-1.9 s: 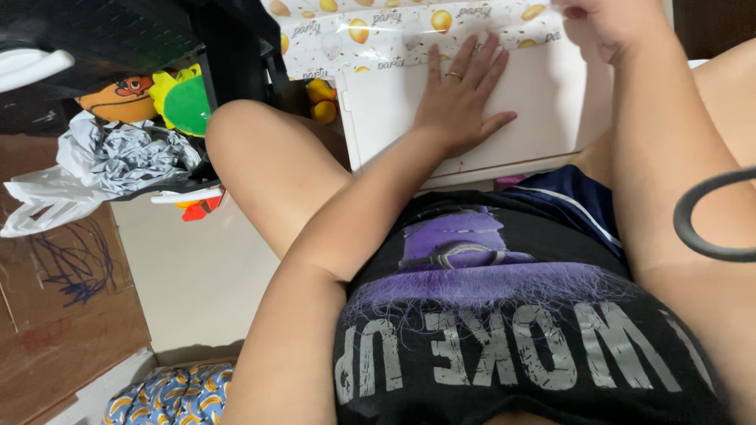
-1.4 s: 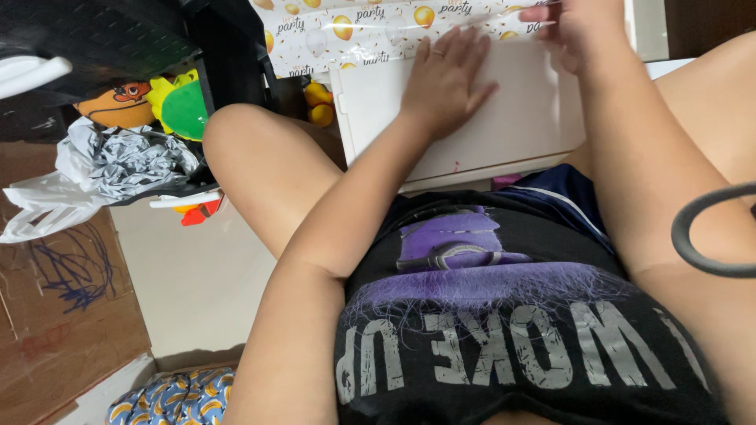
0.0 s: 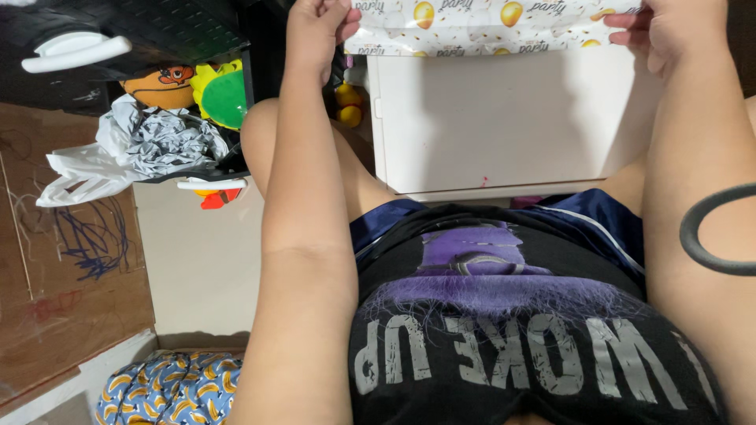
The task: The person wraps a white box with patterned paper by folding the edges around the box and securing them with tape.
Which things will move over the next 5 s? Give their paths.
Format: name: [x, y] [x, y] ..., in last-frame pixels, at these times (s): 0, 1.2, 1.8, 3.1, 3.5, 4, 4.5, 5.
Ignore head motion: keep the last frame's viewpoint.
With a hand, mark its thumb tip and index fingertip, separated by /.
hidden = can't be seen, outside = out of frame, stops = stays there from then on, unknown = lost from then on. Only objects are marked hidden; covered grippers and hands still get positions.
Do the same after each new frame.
balloon-patterned wrapping paper: [490, 18] [488, 27] [504, 24] [450, 44] [442, 52] [423, 62] [434, 66] [508, 60]
left hand: outside/[343, 4] [385, 34]/[380, 16] [397, 45]/[391, 37] [413, 66]/[428, 60] [418, 75]/[424, 74] [410, 115]/[415, 118] [411, 109]/[402, 92] [391, 60]/[385, 38]
right hand: outside outside [444, 107]/[447, 58] [473, 98]/[479, 85] [477, 100]/[472, 77] [463, 109]/[478, 100] [445, 133]/[446, 93] [454, 125]/[448, 98]

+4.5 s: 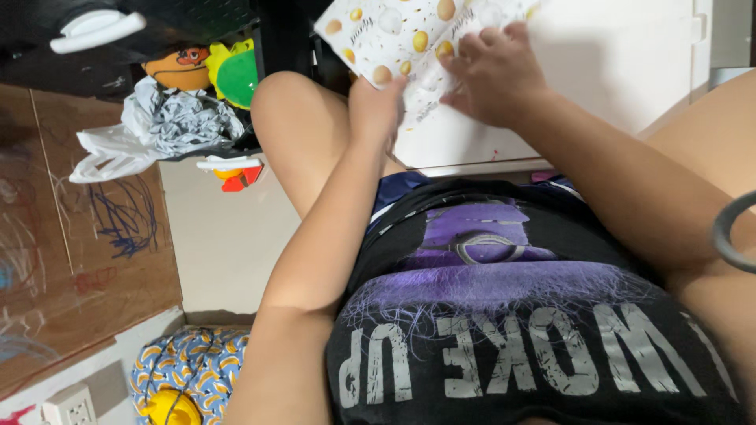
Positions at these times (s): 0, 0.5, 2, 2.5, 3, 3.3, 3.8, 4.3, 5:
balloon-patterned wrapping paper: [435, 29] [516, 19] outside outside outside outside outside stops
left hand: [410, 79]/[401, 60] [388, 24]/outside [396, 43]/[387, 37] [398, 37]/[396, 28] [409, 23]/[408, 14] [409, 24]/[410, 14] [411, 38]/[409, 20] [403, 24]/[408, 10] [397, 23]/[402, 10]
right hand: [446, 103]/[448, 59] [456, 94]/[450, 64] [475, 49]/[467, 36] [485, 37]/[472, 32] [482, 38]/[472, 35] [492, 39]/[476, 32] [453, 72]/[443, 46] [429, 70]/[426, 24] [426, 70]/[427, 27]

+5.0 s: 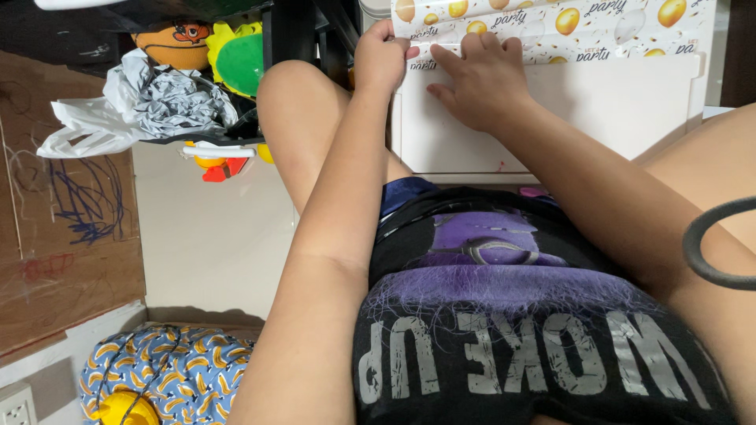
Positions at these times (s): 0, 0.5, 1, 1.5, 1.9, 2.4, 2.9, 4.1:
balloon-patterned wrapping paper: [550, 22] [545, 25] [530, 23] [522, 26] [524, 29] [520, 21] [524, 34] [539, 21]
left hand: [404, 41]/[410, 29] [409, 50]/[410, 36] [405, 52]/[405, 33] [411, 46]/[408, 42] [396, 40]/[388, 25] [506, 101]/[490, 43] [461, 55]/[438, 5] [456, 63]/[452, 19]
right hand: [433, 90]/[437, 49] [501, 93]/[506, 66] [649, 20]/[668, 11] [647, 18]/[660, 15] [658, 20]/[663, 20] [628, 43]/[627, 39] [536, 77]/[535, 87] [490, 31]/[497, 31]

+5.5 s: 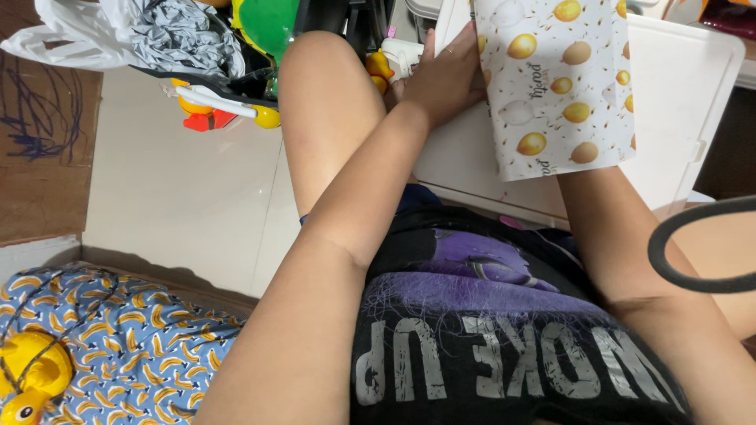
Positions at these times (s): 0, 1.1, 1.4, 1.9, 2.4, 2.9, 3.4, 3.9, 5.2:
balloon-patterned wrapping paper: [553, 53] [527, 66] [517, 40] [511, 24] [502, 37] [488, 44] [488, 45] [471, 31] [492, 19]
left hand: [486, 94]/[487, 31] [493, 113]/[532, 26] [492, 96]/[520, 2] [499, 74]/outside [500, 76]/outside [501, 72]/[501, 12] [495, 72]/[499, 13] [528, 77]/[573, 57] [547, 81]/[580, 58]
right hand: [516, 71]/[524, 61] [550, 84]/[561, 66] [621, 129]/[629, 112] [609, 80]/[606, 70] [575, 94]/[582, 93] [567, 90]/[569, 105] [568, 82]/[569, 98] [575, 81]/[573, 95] [626, 96]/[629, 100]

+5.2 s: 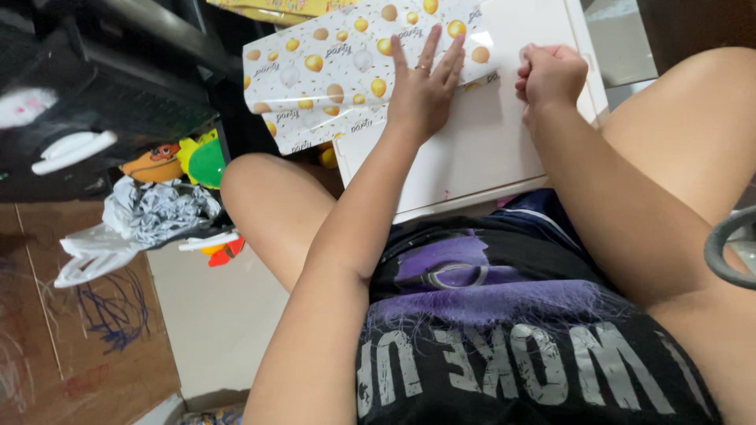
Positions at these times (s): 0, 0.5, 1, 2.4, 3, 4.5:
balloon-patterned wrapping paper: [369, 67] [368, 72] [380, 70] [416, 62] [419, 64] [413, 65]
left hand: [444, 83]/[459, 50] [457, 84]/[466, 55] [387, 93]/[395, 68] [328, 112]/[275, 53] [324, 111]/[281, 56] [432, 132]/[417, 92]
right hand: [518, 54]/[522, 57] [473, 75]/[476, 81] [480, 83]/[484, 82] [474, 75]/[471, 73] [480, 71]/[477, 71] [468, 83]/[465, 84]

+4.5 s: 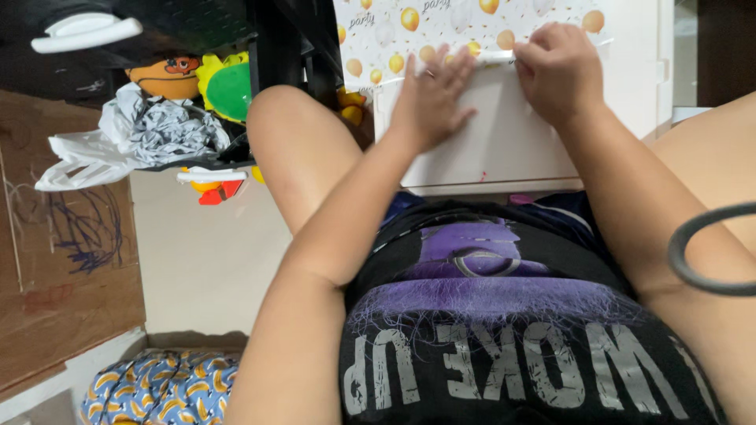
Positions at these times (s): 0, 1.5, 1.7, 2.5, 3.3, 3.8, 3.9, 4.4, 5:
balloon-patterned wrapping paper: [470, 26] [506, 11] [500, 8] [452, 31] [499, 34] [504, 25] [500, 26] [500, 43] [511, 54]
left hand: [472, 105]/[466, 57] [465, 139]/[440, 82] [446, 139]/[424, 87] [458, 123]/[445, 72] [485, 143]/[473, 83] [439, 112]/[399, 57] [436, 113]/[393, 60] [461, 93]/[463, 37] [443, 36]/[448, 6]
right hand: [526, 58]/[522, 59] [464, 113]/[457, 78] [470, 108]/[464, 72] [469, 114]/[474, 78] [487, 106]/[500, 59] [531, 79]/[567, 25] [548, 64]/[597, 16] [487, 112]/[499, 62] [468, 88]/[469, 40]

